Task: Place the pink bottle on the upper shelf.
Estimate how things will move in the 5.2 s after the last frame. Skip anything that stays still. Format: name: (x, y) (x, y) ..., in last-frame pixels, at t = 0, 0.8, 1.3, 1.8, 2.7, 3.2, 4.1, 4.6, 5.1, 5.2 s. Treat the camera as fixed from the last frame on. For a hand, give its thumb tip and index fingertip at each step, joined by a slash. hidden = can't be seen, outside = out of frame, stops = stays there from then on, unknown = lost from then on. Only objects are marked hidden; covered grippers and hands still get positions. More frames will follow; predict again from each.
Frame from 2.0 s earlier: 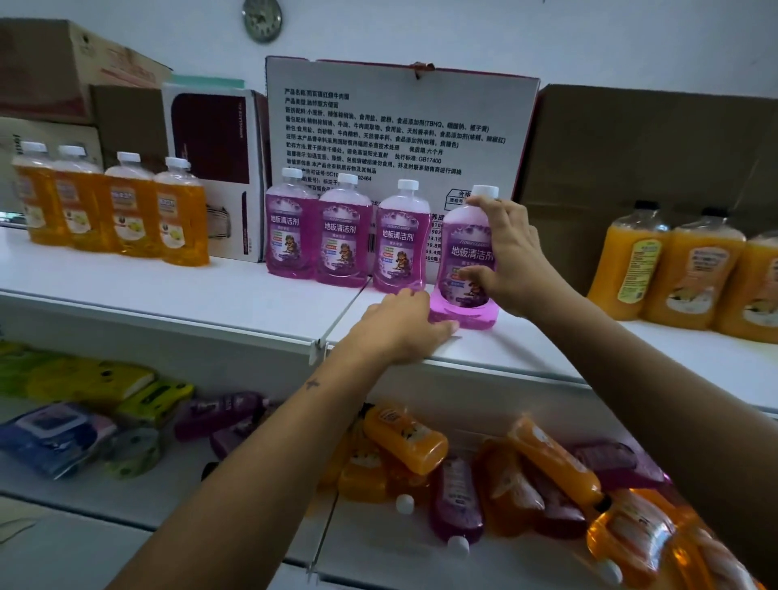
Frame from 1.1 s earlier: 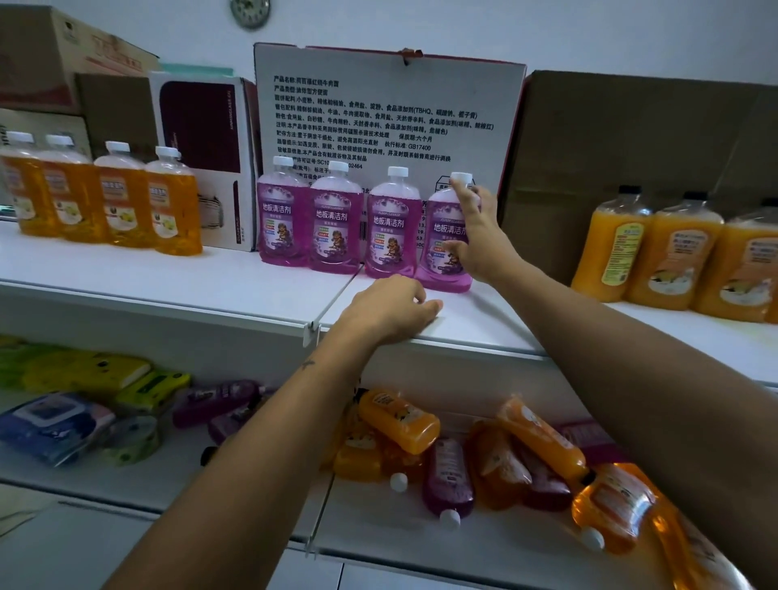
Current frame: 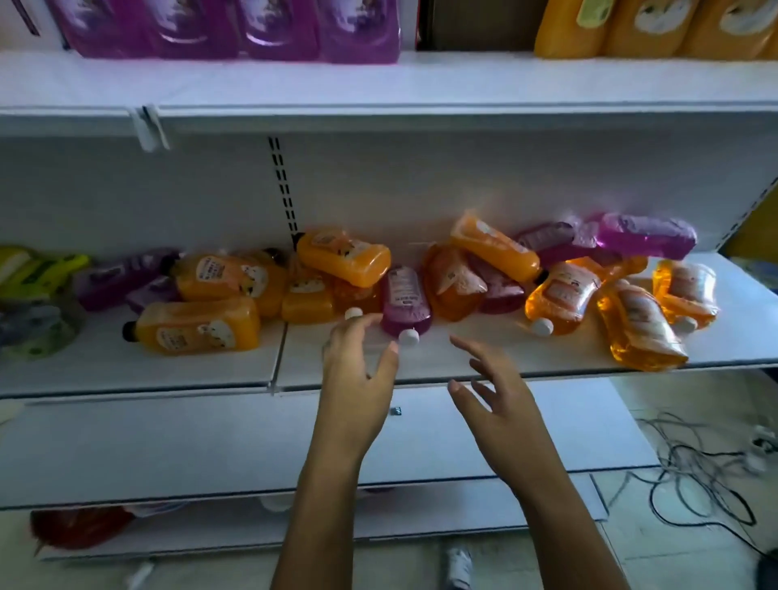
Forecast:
pink bottle with white cap: (405, 302) (404, 302) (428, 318) (390, 349) (68, 352) outside outside outside stops
left hand: (394, 338)/(384, 308) (399, 305)/(390, 294) (409, 343)/(408, 301) (398, 376)/(361, 308) (48, 400)/outside (409, 105)/outside (465, 67)/(440, 37) (457, 61)/(440, 56) outside (402, 33)/outside
right hand: (447, 380)/(448, 342) (429, 344)/(421, 303) (429, 334)/(447, 305) (438, 295)/(425, 289) (62, 356)/outside outside (471, 5)/outside (462, 6)/outside (492, 59)/outside (512, 102)/(501, 44)

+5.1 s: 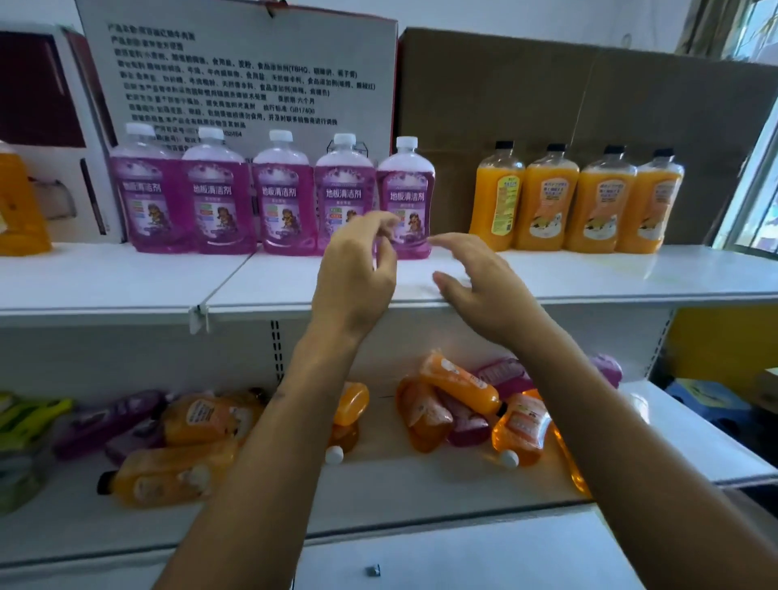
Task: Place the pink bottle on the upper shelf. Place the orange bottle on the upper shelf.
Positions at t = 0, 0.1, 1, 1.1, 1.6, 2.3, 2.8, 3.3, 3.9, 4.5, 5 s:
orange bottle with black cap: (350, 403) (350, 403) (350, 403) (350, 403) (321, 398) (308, 396) (362, 419) (493, 434) (667, 441) outside outside
left hand: (385, 236)/(394, 219) (377, 273)/(389, 245) (221, 537)/(221, 506) (237, 520)/(235, 490) (340, 416)/(324, 420) (328, 414)/(283, 392) (379, 465)/(347, 414) (500, 482)/(466, 418) (671, 480)/(622, 409) outside/(768, 346) outside
right hand: (435, 272)/(430, 237) (449, 301)/(439, 269) (367, 517)/(352, 491) (366, 497)/(353, 471) (315, 387)/(317, 374) (302, 384)/(313, 353) (362, 427)/(368, 358) (479, 423)/(497, 366) (642, 429)/(667, 376) outside outside

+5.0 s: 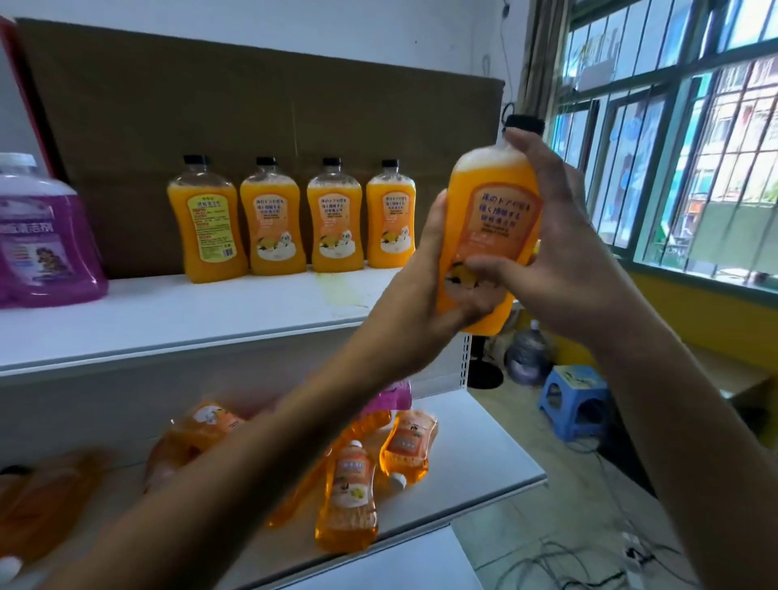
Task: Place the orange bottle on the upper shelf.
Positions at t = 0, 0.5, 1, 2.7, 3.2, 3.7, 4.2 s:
orange bottle with black cap: (490, 231) (462, 230) (457, 224) (439, 217) stops
clear orange bottle with white cap: (349, 496) (349, 496) (349, 496) (349, 496) (349, 496) (357, 501) (333, 475)
left hand: (494, 294)/(442, 194) (475, 269)/(446, 217) (454, 281)/(428, 300) (449, 296)/(445, 291) (342, 474)/(340, 452) (377, 507)/(340, 476) (347, 503)/(313, 471)
right hand: (467, 263)/(504, 140) (454, 242)/(453, 163) (457, 241)/(452, 169) (439, 277)/(428, 250) (411, 422)/(394, 405) (321, 477)/(324, 437) (314, 463)/(321, 408)

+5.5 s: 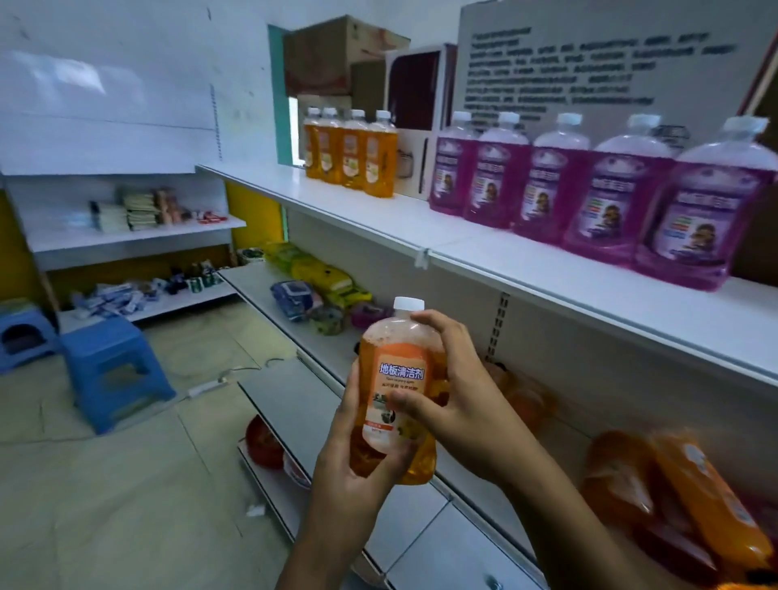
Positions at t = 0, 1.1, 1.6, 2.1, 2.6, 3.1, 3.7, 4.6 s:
clear orange bottle with white cap: (397, 395) (291, 178) (307, 152) (327, 154) (327, 158) (347, 161) (404, 163) (396, 157)
left hand: (409, 436)/(356, 370) (292, 211)/(275, 167) (310, 177)/(303, 140) (317, 176)/(342, 144) (321, 189)/(335, 148) (342, 190)/(338, 207) (340, 195)/(332, 208) (337, 190)/(347, 200)
right hand: (387, 389)/(414, 317) (279, 179)/(285, 114) (300, 156)/(294, 100) (306, 167)/(321, 107) (317, 173)/(319, 106) (346, 177)/(345, 113) (397, 181)/(404, 123) (392, 177)/(387, 120)

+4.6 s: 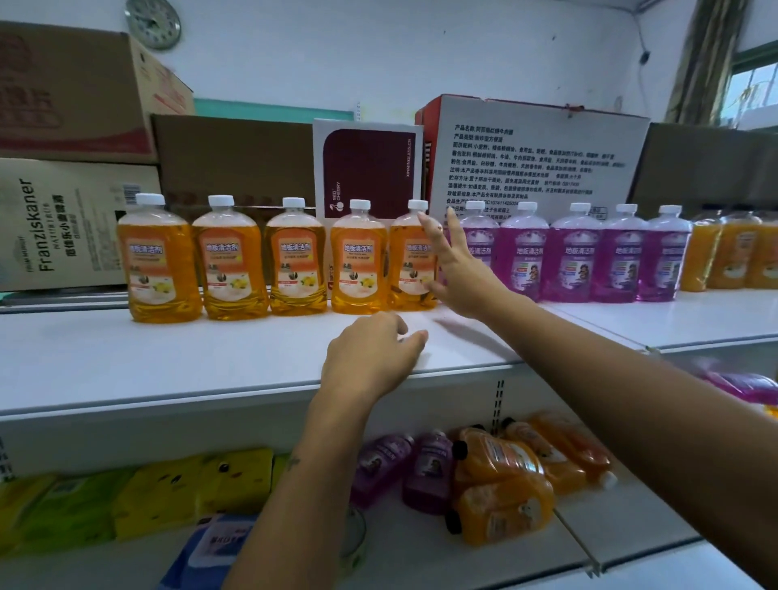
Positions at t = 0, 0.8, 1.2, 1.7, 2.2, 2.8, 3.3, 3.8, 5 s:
orange bottle with black cap: (503, 509) (503, 509) (501, 509) (491, 504) (441, 521) (334, 558) (504, 558) outside outside
left hand: (423, 326)/(406, 336) (469, 529)/(473, 493) (497, 530)/(468, 462) (509, 500)/(476, 460) outside/(420, 515) outside/(290, 537) outside/(459, 498) outside/(710, 491) outside
right hand: (426, 284)/(415, 214) (552, 535)/(549, 498) (528, 536)/(520, 476) (494, 560)/(501, 482) (451, 544)/(446, 524) (342, 565)/(348, 453) (491, 548)/(504, 439) (762, 553)/outside outside

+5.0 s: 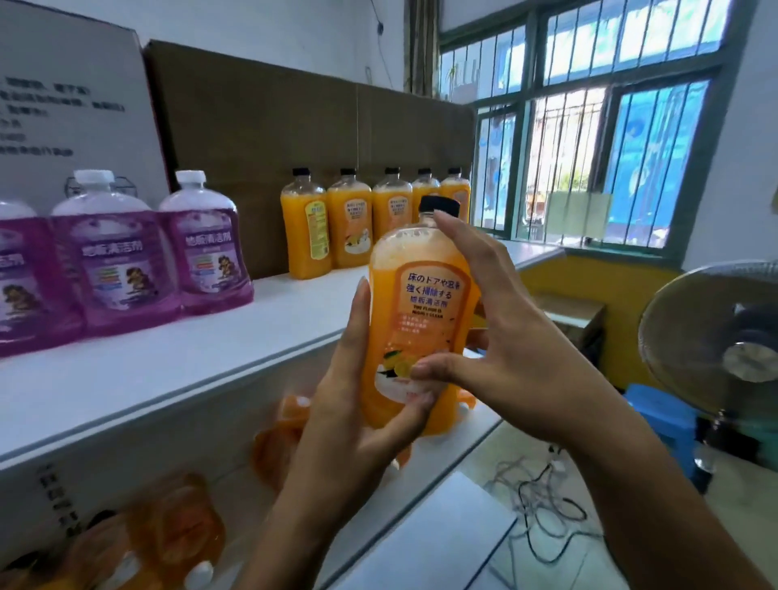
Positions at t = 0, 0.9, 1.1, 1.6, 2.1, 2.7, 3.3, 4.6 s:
orange bottle with black cap: (417, 322) (397, 234) (387, 229) (352, 227) (340, 224) (390, 227) hidden hidden
left hand: (439, 392)/(361, 273) (405, 277)/(355, 217) (395, 278)/(358, 244) (386, 283)/(359, 285) (381, 283)/(361, 297) (320, 394)/(308, 356) outside outside
right hand: (408, 364)/(438, 215) (388, 263)/(385, 175) (377, 255)/(372, 176) (343, 246)/(334, 175) (338, 248)/(333, 178) (372, 289)/(358, 253) outside outside

